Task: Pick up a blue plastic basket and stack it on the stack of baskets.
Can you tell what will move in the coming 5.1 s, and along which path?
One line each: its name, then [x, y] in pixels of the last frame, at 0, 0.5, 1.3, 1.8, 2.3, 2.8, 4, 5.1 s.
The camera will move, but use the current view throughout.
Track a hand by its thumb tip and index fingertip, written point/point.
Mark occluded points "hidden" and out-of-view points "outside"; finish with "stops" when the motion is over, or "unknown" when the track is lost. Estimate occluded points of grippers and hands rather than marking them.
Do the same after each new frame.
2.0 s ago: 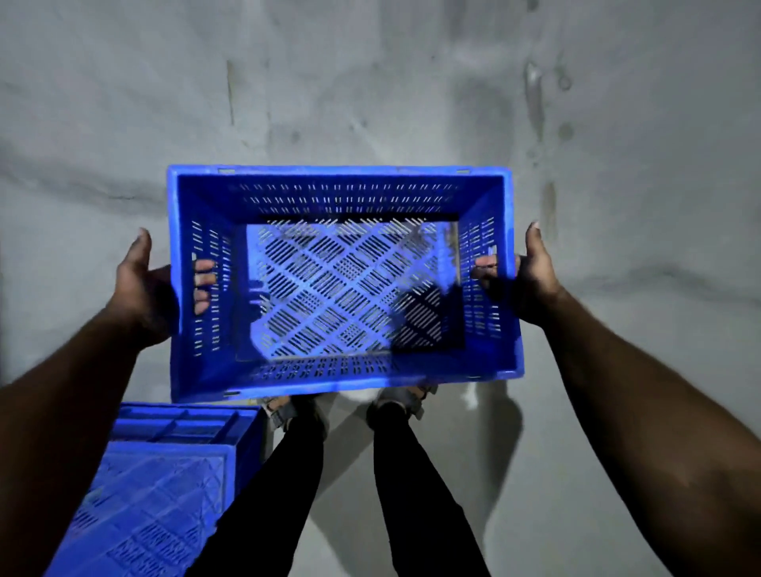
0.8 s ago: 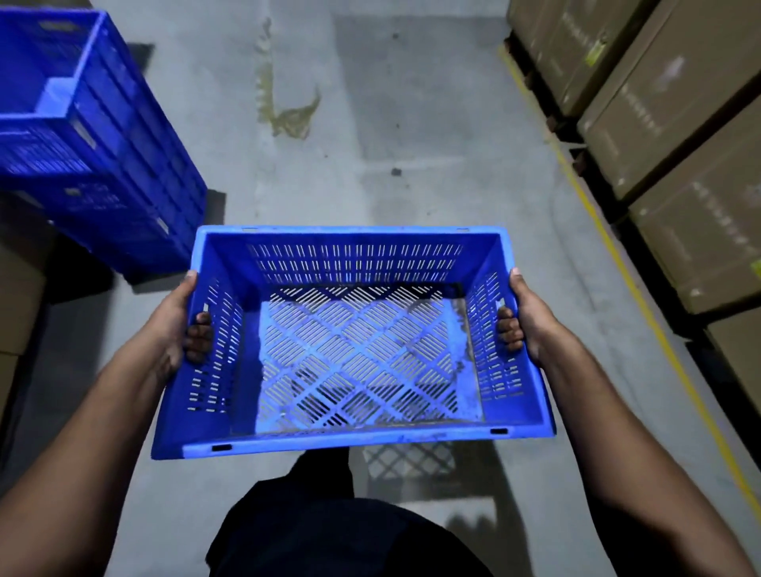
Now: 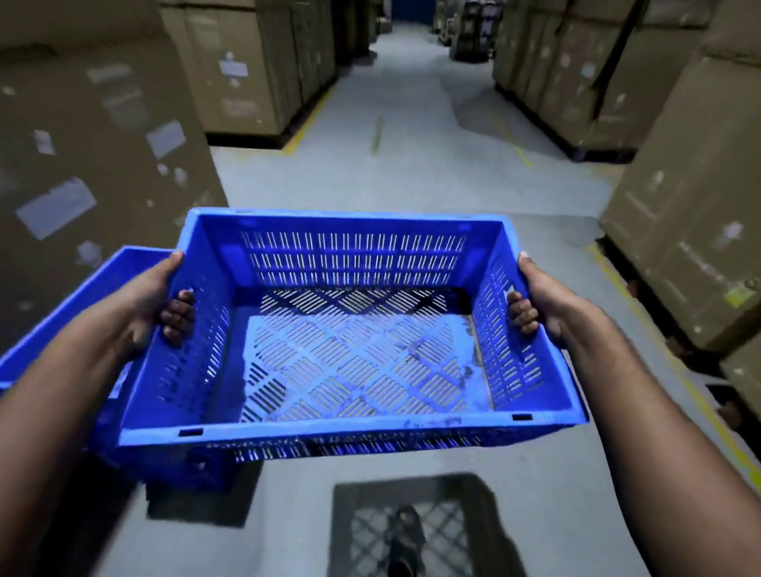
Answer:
blue plastic basket: [353, 339] [231, 211] [73, 233] [84, 246] [83, 232] [92, 235] [104, 238] [107, 240]
left hand: [186, 251]/[178, 296] [29, 187]/[50, 227] outside outside [91, 293]/[24, 294] [89, 299]/[22, 300] [122, 284]/[63, 314] [121, 286]/[74, 321]
right hand: [517, 252]/[520, 296] [312, 122]/[327, 150] [103, 162]/[114, 172] [109, 197]/[102, 191] [136, 239]/[134, 240] [145, 243]/[142, 244] [156, 243]/[139, 235] [160, 243]/[153, 239]

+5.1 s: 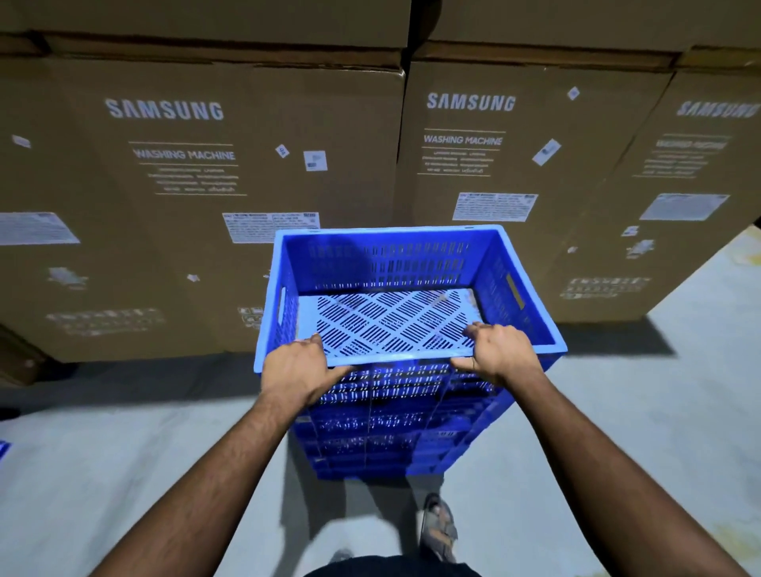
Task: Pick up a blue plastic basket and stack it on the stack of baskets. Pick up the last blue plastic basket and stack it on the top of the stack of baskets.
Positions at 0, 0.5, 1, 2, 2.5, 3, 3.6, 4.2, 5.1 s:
blue plastic basket: [402, 318] [405, 317] [402, 299] stops
blue plastic basket: [4, 450] [4, 450] [4, 450] [4, 450] [4, 450] [4, 450] [4, 450] outside outside
left hand: [359, 363]/[314, 342] [340, 374]/[322, 350] outside unknown
right hand: [444, 362]/[467, 333] [456, 370]/[474, 360] outside/[439, 533] outside outside outside outside outside outside

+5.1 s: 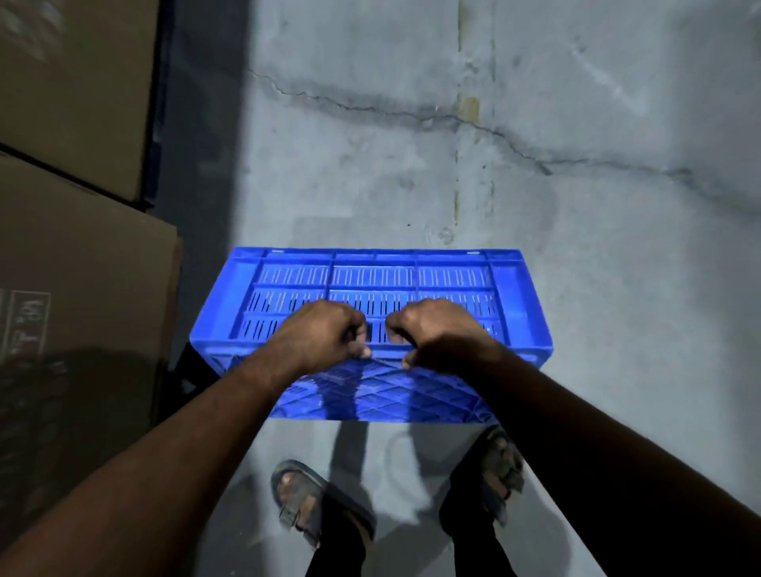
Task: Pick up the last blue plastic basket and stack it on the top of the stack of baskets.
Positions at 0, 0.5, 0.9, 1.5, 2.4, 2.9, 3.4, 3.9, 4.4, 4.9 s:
blue plastic basket: [371, 333] [375, 389] [378, 364] [402, 336] [395, 364] [561, 430] outside outside outside hidden
left hand: [374, 353]/[356, 344] [359, 349]/[344, 328] [350, 368]/[333, 341] [376, 452]/[375, 440] [235, 340]/[267, 361] unknown
right hand: [402, 364]/[397, 337] [381, 351]/[383, 332] [382, 371]/[383, 341] [433, 440]/[429, 425] [604, 301]/[549, 342] unknown

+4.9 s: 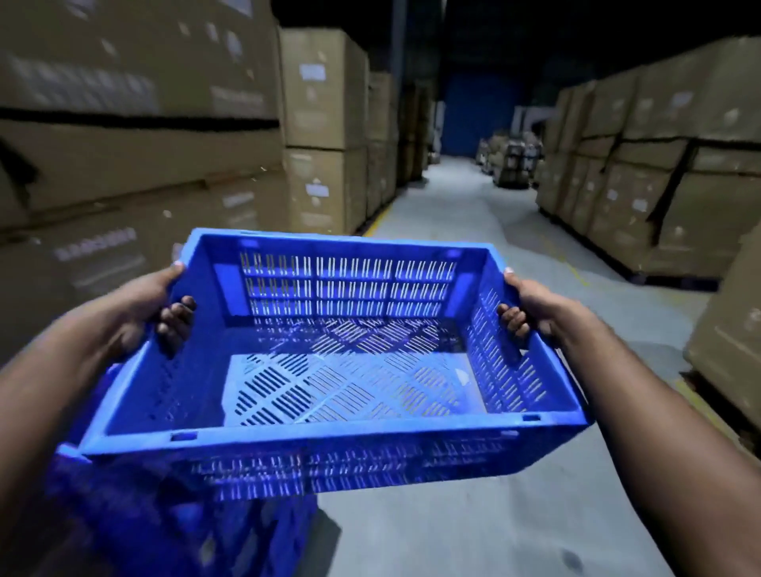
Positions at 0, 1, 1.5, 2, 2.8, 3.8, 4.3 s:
blue plastic basket: [342, 363] [167, 296] [196, 289] [206, 285] [213, 303] [232, 292] [219, 295]
left hand: [188, 262]/[183, 298] outside/[14, 326] [153, 302]/[84, 317] [187, 313]/[104, 321] [207, 325]/[113, 360] [229, 304]/[133, 339] [225, 318]/[130, 355]
right hand: [502, 267]/[506, 304] [207, 231]/[214, 240] [218, 243]/[202, 243] [250, 261]/[210, 264] [269, 283]/[237, 283] [270, 269]/[246, 275] [277, 290]/[261, 293]

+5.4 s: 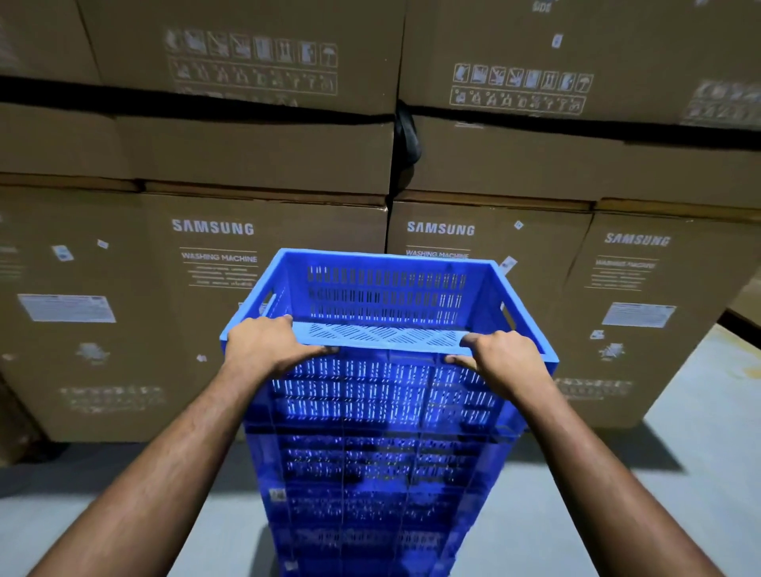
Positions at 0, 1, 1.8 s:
left hand: [340, 345]/[292, 328] [340, 346]/[288, 318] [293, 390]/[275, 343]
right hand: [446, 362]/[466, 341] [452, 349]/[474, 316] [432, 371]/[449, 334]

